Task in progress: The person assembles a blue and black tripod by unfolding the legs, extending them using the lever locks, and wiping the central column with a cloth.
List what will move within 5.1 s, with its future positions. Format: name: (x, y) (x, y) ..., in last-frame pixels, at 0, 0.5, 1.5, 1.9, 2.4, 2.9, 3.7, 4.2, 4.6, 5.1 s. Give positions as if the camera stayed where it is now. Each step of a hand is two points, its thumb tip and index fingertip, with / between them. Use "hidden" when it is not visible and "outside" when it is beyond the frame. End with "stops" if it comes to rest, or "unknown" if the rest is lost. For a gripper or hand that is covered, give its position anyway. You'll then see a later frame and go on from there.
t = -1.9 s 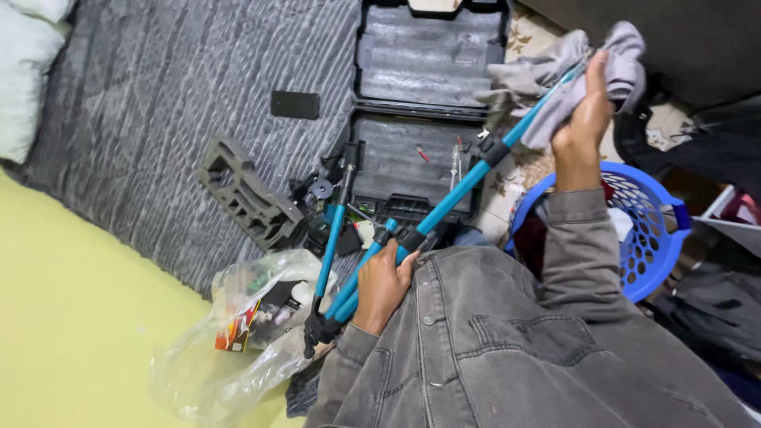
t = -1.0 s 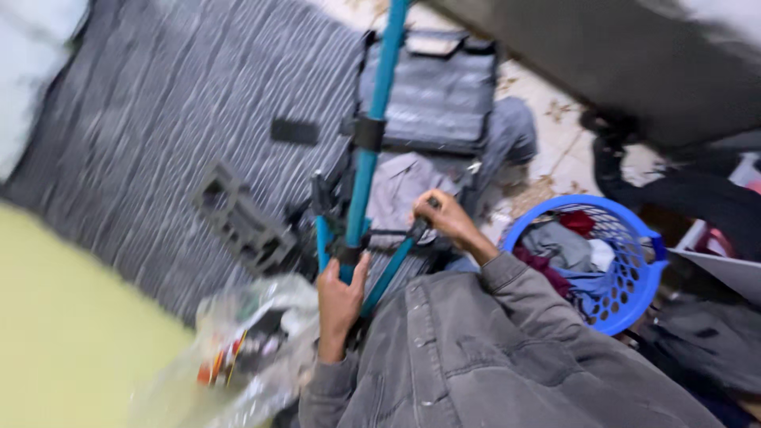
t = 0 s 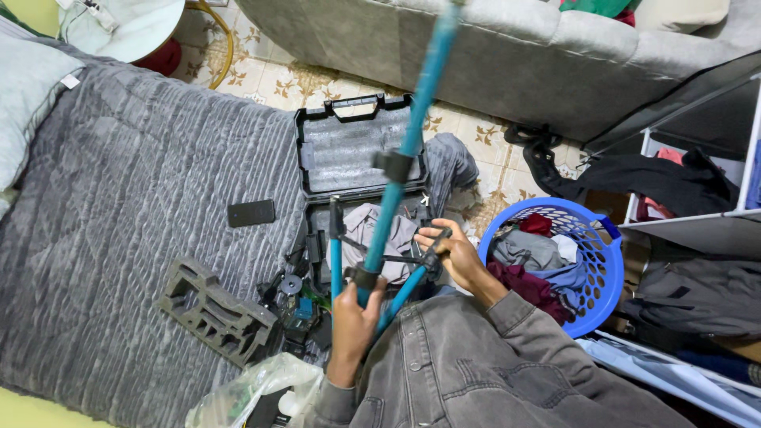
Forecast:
blue and black tripod: (371, 264) (358, 263) (384, 247) (405, 272) (409, 296) (411, 286) (407, 269) (409, 270) stops
left hand: (382, 283)/(371, 286) (340, 278)/(339, 290) (411, 286)/(399, 283) (418, 303)/(408, 310) (416, 319)/(409, 325) (428, 315)/(419, 316) (431, 302)/(421, 312) (434, 297)/(423, 308) stops
right hand: (439, 245)/(434, 221) (443, 230)/(427, 220) (463, 214)/(435, 219) (453, 257)/(422, 255) (466, 281)/(423, 276) (470, 225)/(430, 255) (440, 262)/(434, 259) (460, 223)/(453, 217) (484, 218)/(453, 217) (487, 216)/(460, 219)

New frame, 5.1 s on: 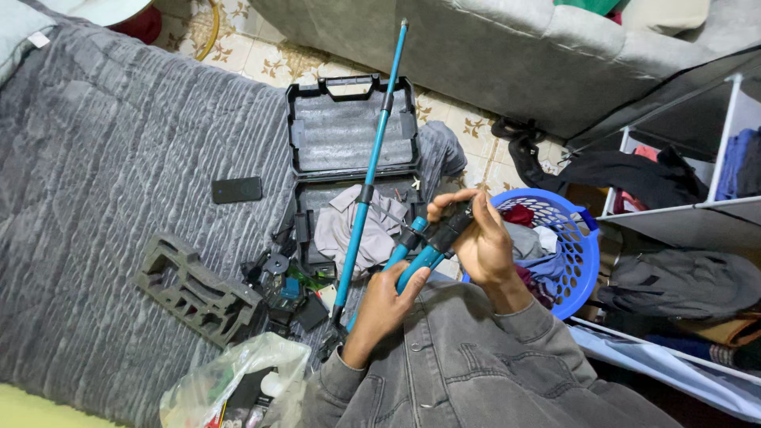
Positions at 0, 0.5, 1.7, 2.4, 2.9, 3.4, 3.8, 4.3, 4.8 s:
blue and black tripod: (407, 243) (414, 250) (378, 282) (350, 288) (339, 297) (326, 266) (336, 240) stops
light grey cloth: (359, 228) (359, 228) (359, 228) (359, 228) (342, 199) (347, 212) (326, 180) (342, 199) (350, 156)
left hand: (426, 271)/(415, 281) (419, 281)/(412, 288) (370, 322)/(361, 331) (351, 309)/(349, 321) (349, 314)/(349, 325) (337, 281)/(340, 292) (354, 261)/(355, 272) (355, 264)/(353, 275) (344, 274)/(342, 278)
right hand: (483, 193)/(456, 196) (596, 121)/(570, 123) (576, 85)/(554, 89) (383, 233)/(387, 235) (356, 216)/(358, 213) (351, 239)/(348, 230) (346, 146)/(355, 136) (343, 182)/(357, 174) (355, 132)/(366, 132)

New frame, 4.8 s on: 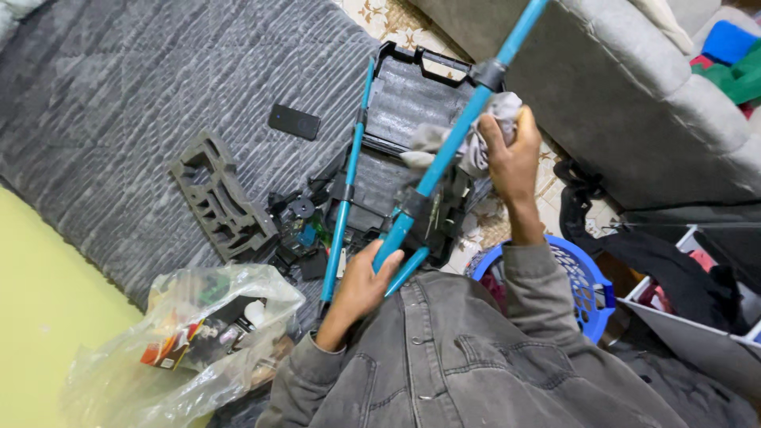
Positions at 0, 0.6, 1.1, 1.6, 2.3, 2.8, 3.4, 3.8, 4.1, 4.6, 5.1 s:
blue and black tripod: (404, 216) (393, 193) (420, 195) (439, 202) (468, 229) (431, 262) (449, 244) (443, 236) (448, 242) (437, 239) (449, 267)
light grey cloth: (473, 137) (433, 197) (455, 214) (506, 173) (552, 170) (534, 198) (466, 211) (575, 226) (550, 235) (595, 236) (547, 229)
left hand: (402, 253)/(395, 255) (430, 254)/(414, 221) (439, 243)/(425, 233) (462, 260)/(451, 242) (474, 284)/(457, 267) (409, 274)/(403, 278) (456, 255)/(448, 249) (449, 247)/(440, 249) (446, 253)/(438, 255) (436, 253)/(425, 252) (480, 276)/(456, 277)
right hand: (490, 114)/(497, 120) (426, 193)/(423, 187) (470, 184)/(455, 189) (479, 187)/(496, 173) (614, 147)/(599, 160) (622, 195)/(582, 192) (511, 216)/(498, 216) (599, 288)/(633, 201) (626, 271)/(639, 208) (583, 248)/(577, 235) (658, 201)/(630, 207)

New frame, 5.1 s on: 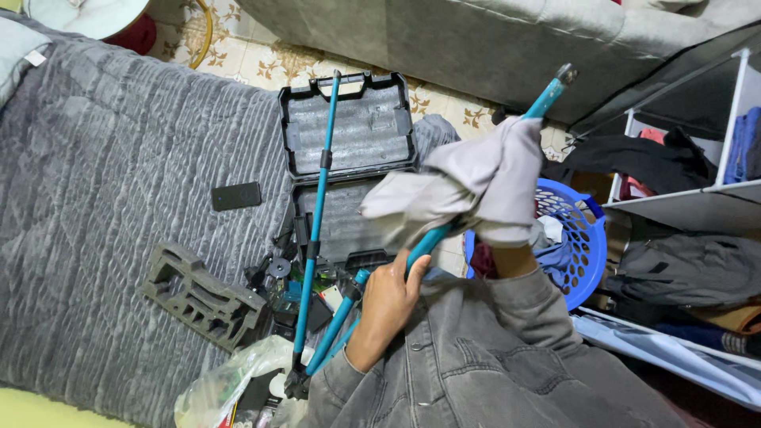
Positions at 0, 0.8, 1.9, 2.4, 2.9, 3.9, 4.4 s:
blue and black tripod: (398, 264) (388, 274) (392, 280) (391, 271) (392, 276) (347, 265) (323, 269)
light grey cloth: (473, 184) (482, 163) (526, 146) (478, 191) (546, 134) (415, 204) (359, 218)
left hand: (427, 258)/(411, 269) (415, 268)/(401, 278) (419, 274)/(404, 285) (421, 260)/(409, 265) (428, 266)/(410, 276) (356, 273)/(353, 286) (332, 268)/(338, 279)
right hand: (524, 123)/(507, 138) (529, 100)/(507, 127) (529, 89)/(536, 125) (496, 149)/(467, 159) (569, 75)/(555, 112) (396, 181)/(390, 183) (396, 210)/(390, 207)

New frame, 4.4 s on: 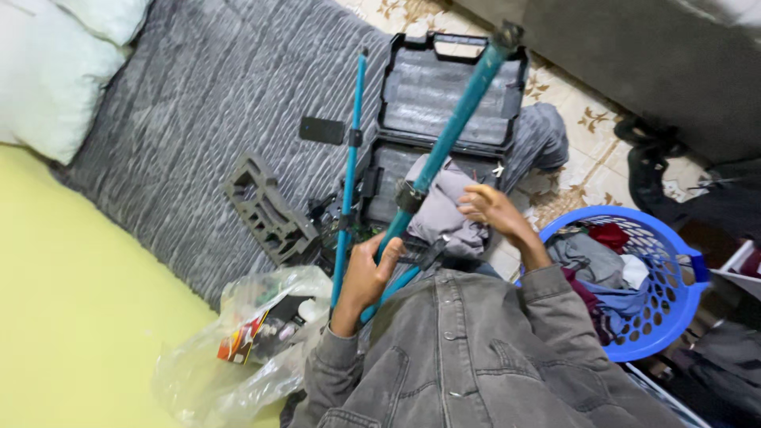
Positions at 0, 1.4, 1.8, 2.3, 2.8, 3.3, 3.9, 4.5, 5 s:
blue and black tripod: (390, 238) (387, 230) (427, 210) (461, 229) (469, 237) (444, 226) (436, 234) (446, 239) (448, 251)
left hand: (400, 241)/(400, 252) (304, 198)/(276, 184) (400, 250)/(421, 250) (462, 246)/(450, 255) (474, 258)/(460, 262) (467, 251)/(451, 254) (475, 257)/(456, 255) (480, 262)/(458, 262) (470, 275)/(453, 272)
right hand: (474, 198)/(467, 191) (420, 291)/(432, 270) (408, 257)/(429, 244) (495, 221)/(484, 219) (487, 235)/(480, 216) (471, 229)/(474, 227) (471, 236)/(485, 210) (522, 217)/(490, 215) (608, 192)/(571, 186)

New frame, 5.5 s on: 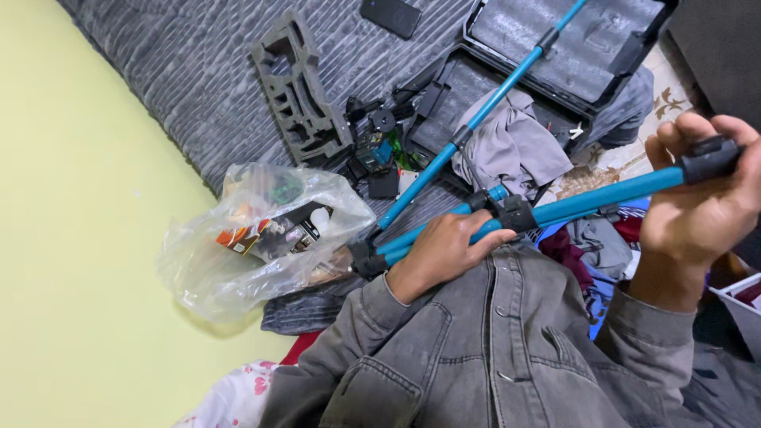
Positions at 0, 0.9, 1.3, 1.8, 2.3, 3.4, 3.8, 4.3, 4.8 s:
blue and black tripod: (493, 207) (590, 236) (567, 238) (580, 222) (597, 241) (407, 213) (376, 169) (388, 122) (391, 115)
left hand: (511, 238)/(491, 229) (493, 235)/(473, 230) (500, 266)/(485, 243) (519, 236)/(496, 230) (540, 258)/(512, 251) (402, 217)/(381, 194) (444, 179)/(442, 182) (485, 148)/(477, 141) (430, 197)/(428, 182)
right hand: outside/(714, 143) outside outside outside/(749, 180) outside (578, 131)/(575, 123) (513, 147)/(481, 158) (494, 156)/(474, 157) (492, 165)/(483, 160)

